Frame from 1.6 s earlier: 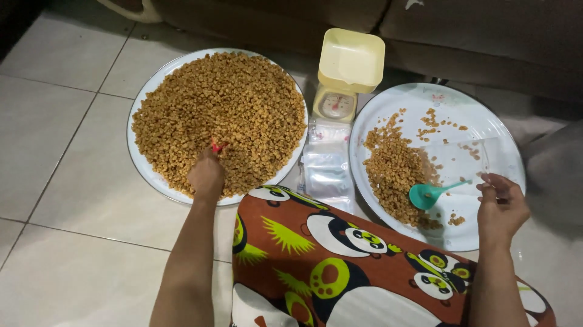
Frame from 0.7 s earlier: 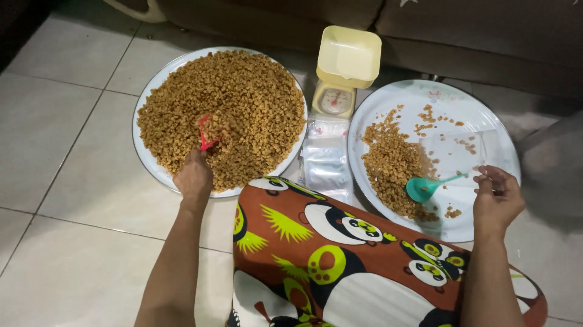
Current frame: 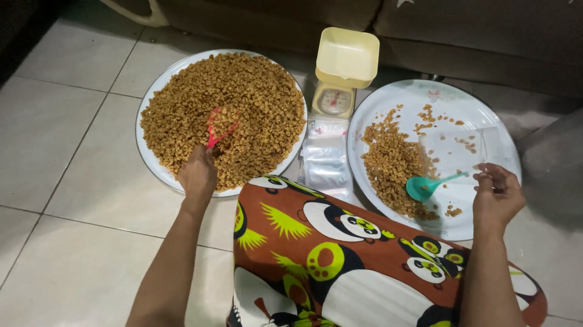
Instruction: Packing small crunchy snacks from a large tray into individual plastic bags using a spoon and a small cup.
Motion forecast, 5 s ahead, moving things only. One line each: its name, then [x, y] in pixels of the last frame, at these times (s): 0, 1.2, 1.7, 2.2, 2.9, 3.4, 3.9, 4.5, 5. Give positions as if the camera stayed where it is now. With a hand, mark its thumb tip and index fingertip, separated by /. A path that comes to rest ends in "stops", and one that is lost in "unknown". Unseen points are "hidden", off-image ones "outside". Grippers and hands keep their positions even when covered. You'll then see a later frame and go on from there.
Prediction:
pink plastic spoon: [216, 134] [381, 140] [275, 125] [213, 154] [216, 146] [212, 146] [211, 147] [232, 134] [329, 121]
clear plastic zip bag: [460, 155] [481, 148] [471, 152] [462, 157] [456, 156] [457, 158] [459, 156] [461, 155] [472, 148]
left hand: [208, 149]/[205, 159] [367, 145]/[366, 145] [249, 142]/[250, 139] [204, 163]/[189, 164] [215, 151]/[212, 160] [208, 157]/[206, 163] [204, 158]/[203, 166] [222, 148]/[220, 153] [314, 132]/[305, 138]
right hand: [488, 177]/[485, 169] [501, 173]/[506, 166] [498, 177]/[501, 168] [488, 179]/[486, 170] [482, 176]/[480, 169] [484, 178]/[483, 170] [485, 177]/[484, 170] [487, 179]/[486, 168] [494, 176]/[498, 166]

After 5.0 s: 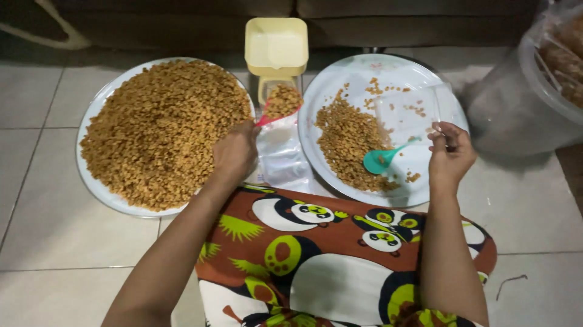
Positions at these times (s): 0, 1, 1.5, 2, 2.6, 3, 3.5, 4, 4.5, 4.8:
pink plastic spoon: [271, 114] [305, 118] [161, 159] [173, 162] [173, 157] [165, 159] [164, 160] [161, 156] [239, 117] [315, 123]
clear plastic zip bag: [414, 114] [422, 111] [413, 122] [408, 128] [404, 128] [403, 128] [405, 127] [404, 126] [414, 119] [420, 113]
left hand: [258, 128]/[252, 135] [284, 128]/[281, 131] [155, 177]/[151, 182] [162, 172]/[162, 173] [170, 170]/[172, 170] [166, 173]/[157, 174] [165, 173]/[163, 180] [159, 173]/[157, 180] [228, 137]/[221, 142] [300, 137]/[299, 140]
right hand: [439, 136]/[441, 126] [442, 133]/[447, 124] [434, 136]/[435, 129] [431, 141]/[430, 134] [429, 144]/[424, 138] [427, 139]/[424, 135] [429, 141]/[427, 134] [428, 140]/[426, 133] [438, 138]/[438, 129] [443, 137]/[446, 128]

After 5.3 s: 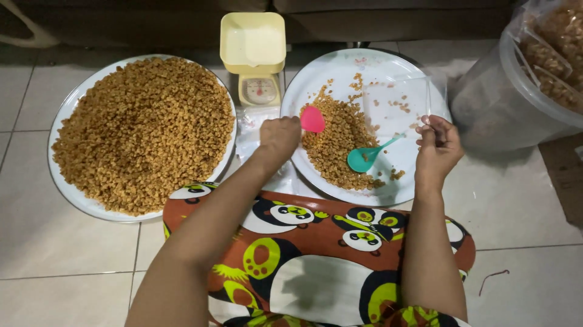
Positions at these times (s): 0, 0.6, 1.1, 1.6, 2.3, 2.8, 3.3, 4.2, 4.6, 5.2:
pink plastic spoon: [311, 120] [126, 166] [141, 173] [151, 160] [146, 163] [141, 162] [137, 161] [281, 117] [311, 122] [183, 141]
clear plastic zip bag: [404, 105] [394, 114] [394, 118] [390, 119] [392, 121] [391, 119] [392, 119] [406, 110] [407, 107] [402, 111]
left hand: [293, 135]/[292, 133] [102, 180]/[106, 180] [135, 181]/[121, 183] [148, 174]/[149, 170] [148, 179]/[143, 186] [141, 179]/[142, 186] [136, 178]/[138, 188] [262, 137]/[262, 134] [299, 135]/[299, 136] [170, 157]/[163, 162]
right hand: [427, 128]/[430, 119] [417, 130]/[421, 122] [418, 134]/[420, 126] [413, 134]/[412, 125] [418, 133]/[417, 126] [415, 133]/[415, 125] [416, 133]/[417, 125] [429, 131]/[433, 122] [428, 129]/[434, 122] [422, 129]/[429, 123]

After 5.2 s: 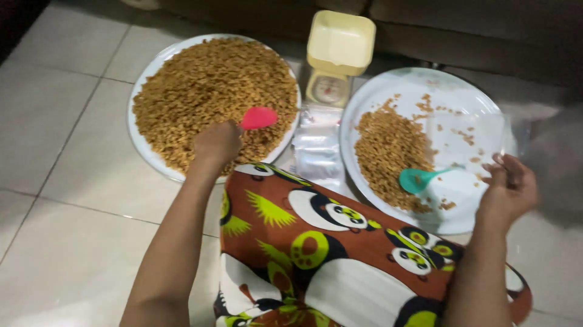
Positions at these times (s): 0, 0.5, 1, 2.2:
pink plastic spoon: [256, 119] [209, 142] [217, 130] [209, 123]
clear plastic zip bag: [479, 141] [468, 148] stops
left hand: [241, 131]/[232, 134] [200, 150]/[190, 155] [212, 141]/[211, 139] [203, 137]/[200, 144]
right hand: [497, 164]/[507, 160] [491, 167]/[496, 161] [486, 167]/[485, 159] [490, 168]/[493, 159]

